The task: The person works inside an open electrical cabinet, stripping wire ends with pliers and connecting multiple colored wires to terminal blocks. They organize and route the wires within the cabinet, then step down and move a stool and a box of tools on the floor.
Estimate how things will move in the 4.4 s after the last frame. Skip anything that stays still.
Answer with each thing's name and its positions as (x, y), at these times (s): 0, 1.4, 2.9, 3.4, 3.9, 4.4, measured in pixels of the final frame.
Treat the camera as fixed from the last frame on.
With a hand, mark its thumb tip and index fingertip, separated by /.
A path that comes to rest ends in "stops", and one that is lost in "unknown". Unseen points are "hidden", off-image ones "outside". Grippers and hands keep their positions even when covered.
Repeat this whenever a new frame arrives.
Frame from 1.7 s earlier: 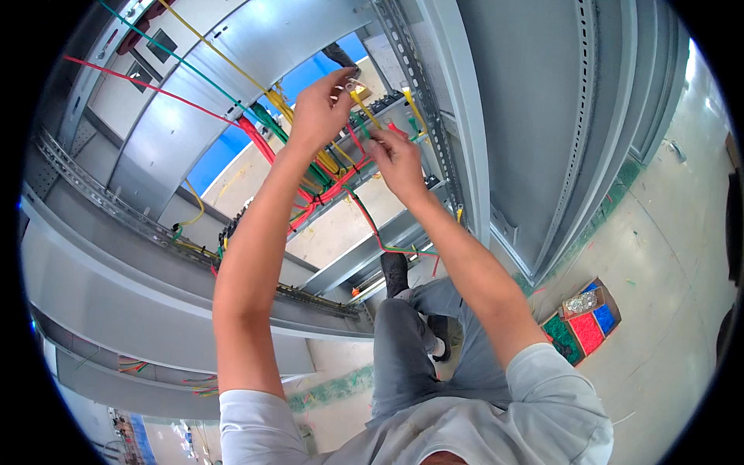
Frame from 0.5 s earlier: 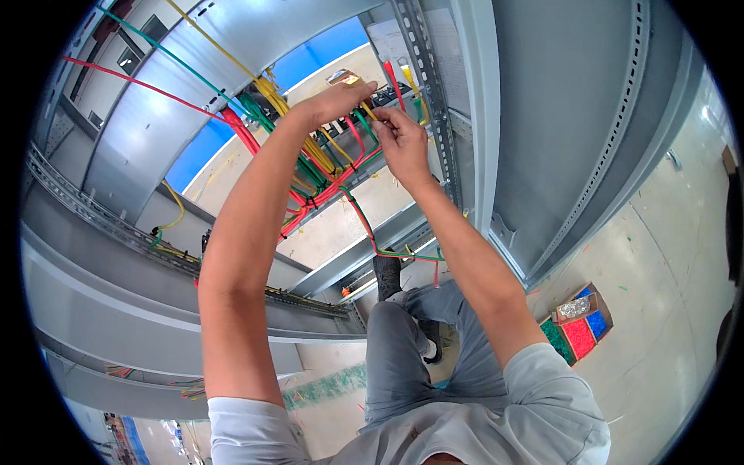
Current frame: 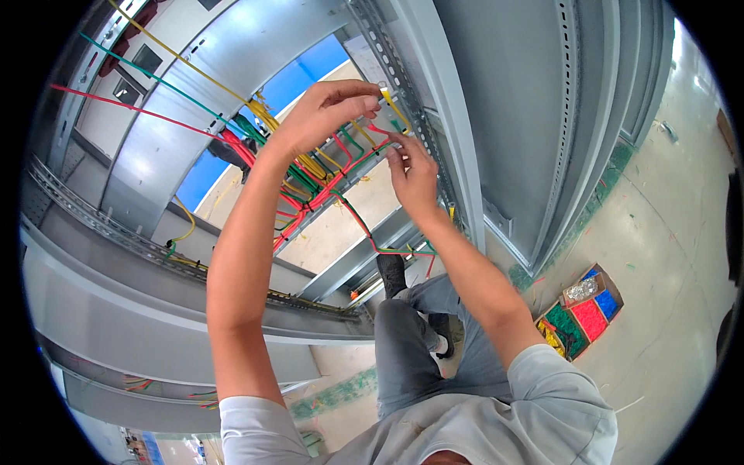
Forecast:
short red wire: (378, 129) (365, 104) (368, 115) stops
short green wire: (396, 126) (396, 126) (371, 86) (373, 93) (375, 96) (384, 106)
yellow wire with ring lug: (396, 110) (396, 110) (396, 110) (396, 110) (396, 110) (382, 95)
left hand: (372, 102)/(372, 92) (361, 91)/(352, 97) (361, 88)/(350, 62) (367, 90)/(362, 91) (353, 76)/(359, 51) (363, 78)/(375, 50)
right hand: (390, 152)/(391, 134) (376, 119)/(374, 112) (386, 111)/(382, 104) (380, 108)/(375, 100) (387, 117)/(386, 109) (393, 120)/(400, 102)

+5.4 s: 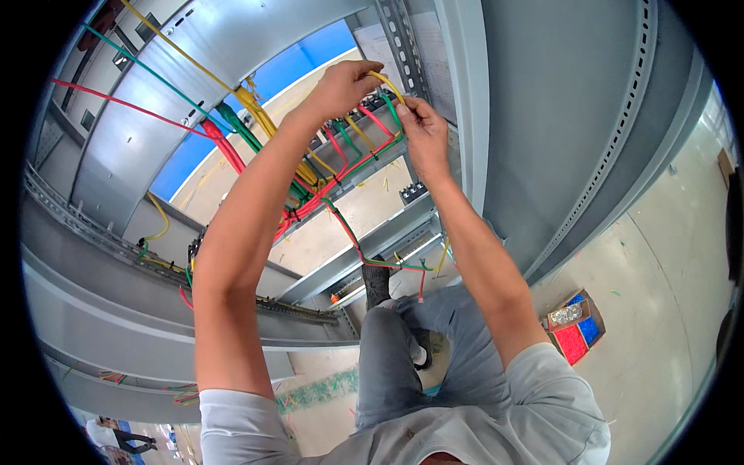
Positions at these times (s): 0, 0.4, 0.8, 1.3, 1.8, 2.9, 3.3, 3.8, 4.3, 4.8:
short green wire: (392, 109) (392, 109) (392, 109) (381, 100) (377, 91) (381, 122) stops
yellow wire with ring lug: (391, 86) (392, 84) (404, 104) (383, 98) stops
left hand: (376, 82)/(380, 69) (380, 86)/(385, 79) (381, 105)/(388, 95) (372, 93)/(368, 84) (371, 91)/(367, 86) (280, 257)/(275, 255) (261, 222)/(262, 229) (269, 227)/(272, 231) (253, 228)/(278, 209) (272, 278)/(281, 264)
right hand: (400, 106)/(394, 102) (397, 104)/(392, 98) (408, 122)/(410, 106) (397, 116)/(398, 97) (384, 108)/(381, 104) (363, 180)/(365, 170) (309, 163)/(311, 159) (303, 191)/(304, 186) (270, 182)/(268, 184) (335, 183)/(331, 178)

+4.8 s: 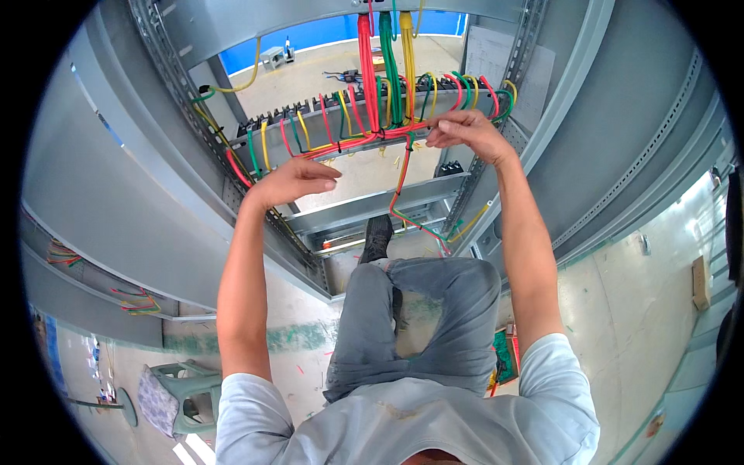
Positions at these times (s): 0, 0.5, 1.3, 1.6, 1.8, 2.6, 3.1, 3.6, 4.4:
red, green and yellow wire bundle: (421, 228) (421, 228) (441, 233) (434, 223) (437, 221) (431, 231) (433, 233) (443, 229) (433, 234)
left hand: (334, 182)/(338, 175) (317, 146)/(323, 153) (454, 245)/(452, 226) (449, 212)/(447, 216) (452, 198)/(452, 205) (446, 195)/(450, 207) (450, 211)/(452, 219) (472, 199)/(480, 196) (472, 206)/(475, 203)
right hand: (439, 123)/(426, 120) (439, 93)/(428, 100) (446, 239)/(446, 228) (437, 229)/(433, 228) (441, 228)/(436, 229) (442, 243)/(439, 240) (444, 249)/(442, 242) (452, 247)/(454, 238) (433, 248)/(452, 229)

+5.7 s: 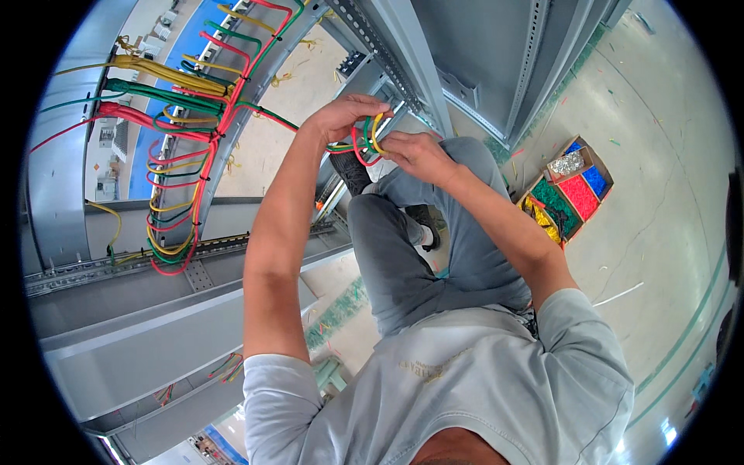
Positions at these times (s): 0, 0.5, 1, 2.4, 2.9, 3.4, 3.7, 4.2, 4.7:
red, green and yellow wire bundle: (367, 144) (368, 99) (370, 92) (365, 84) (360, 75) (353, 84) (356, 88) (381, 127) (374, 155)
left hand: (386, 103)/(391, 111) (368, 113)/(338, 88) (361, 107)/(338, 91) (388, 97)/(351, 82) (380, 86)/(356, 82) (371, 91)/(344, 82) (358, 150)/(346, 147) (356, 222)/(351, 220) (349, 246)/(339, 241)
right hand: (387, 156)/(385, 149) (372, 89)/(370, 79) (367, 78)/(370, 67) (369, 69)/(372, 63) (383, 80)/(390, 60) (368, 89)/(372, 80) (365, 69)/(372, 64) (393, 120)/(398, 99) (425, 150)/(438, 140)

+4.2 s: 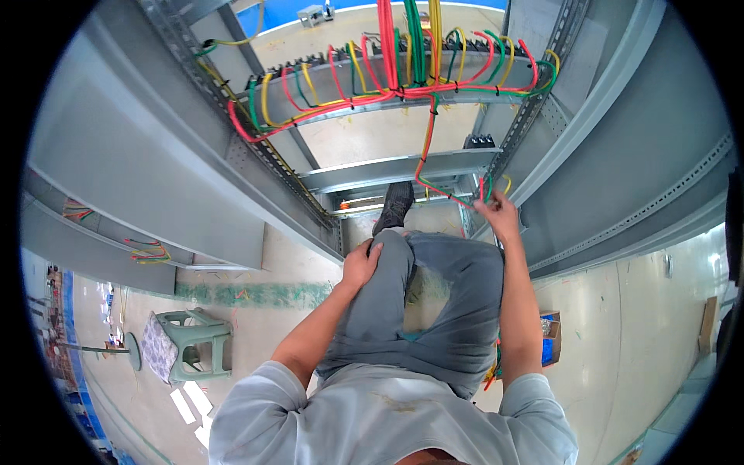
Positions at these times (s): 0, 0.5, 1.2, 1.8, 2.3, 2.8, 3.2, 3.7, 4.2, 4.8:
red, green and yellow wire bundle: (471, 202) (455, 210) stops
left hand: (380, 245)/(372, 240) (362, 258)/(353, 247) (302, 93)/(304, 100) (336, 193)/(337, 187) (351, 275)/(344, 252) (352, 275)/(345, 253) (343, 280)/(330, 258) (321, 293)/(309, 278) (307, 298)/(300, 288) (302, 382)/(300, 378)
right hand: (475, 204)/(487, 193) (481, 242)/(488, 242) (486, 242)/(493, 242) (483, 251)/(487, 253) (459, 364)/(465, 367) (466, 363)/(470, 367) (473, 338)/(475, 343) (453, 267)/(461, 251) (449, 278)/(454, 269) (346, 293)/(357, 285)

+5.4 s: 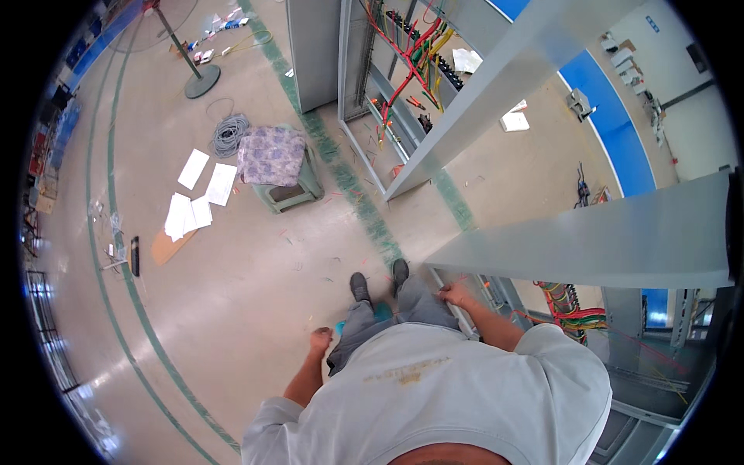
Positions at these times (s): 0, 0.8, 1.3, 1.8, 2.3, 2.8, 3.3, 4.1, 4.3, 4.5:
blue plastic stool: (342, 329) (342, 329) (342, 329) (342, 329) (342, 329) (342, 329) (389, 370) (326, 374) (317, 380) (334, 381)
left hand: (332, 328)/(332, 330) (298, 263)/(299, 263) (260, 255)/(255, 257) (291, 301)/(291, 297) (265, 333)/(268, 331) (342, 357)/(343, 350) (401, 374)/(407, 356) (321, 377)/(315, 361) (305, 384)/(292, 371) (334, 382)/(325, 374)
right hand: (437, 295)/(441, 292) (420, 314)/(420, 316) (291, 397)/(289, 398) (335, 398)/(336, 394) (319, 449)/(313, 449) (336, 441)/(334, 439) (383, 423)/(381, 422) (356, 375)/(353, 377) (392, 361)/(394, 363) (412, 354)/(415, 357)

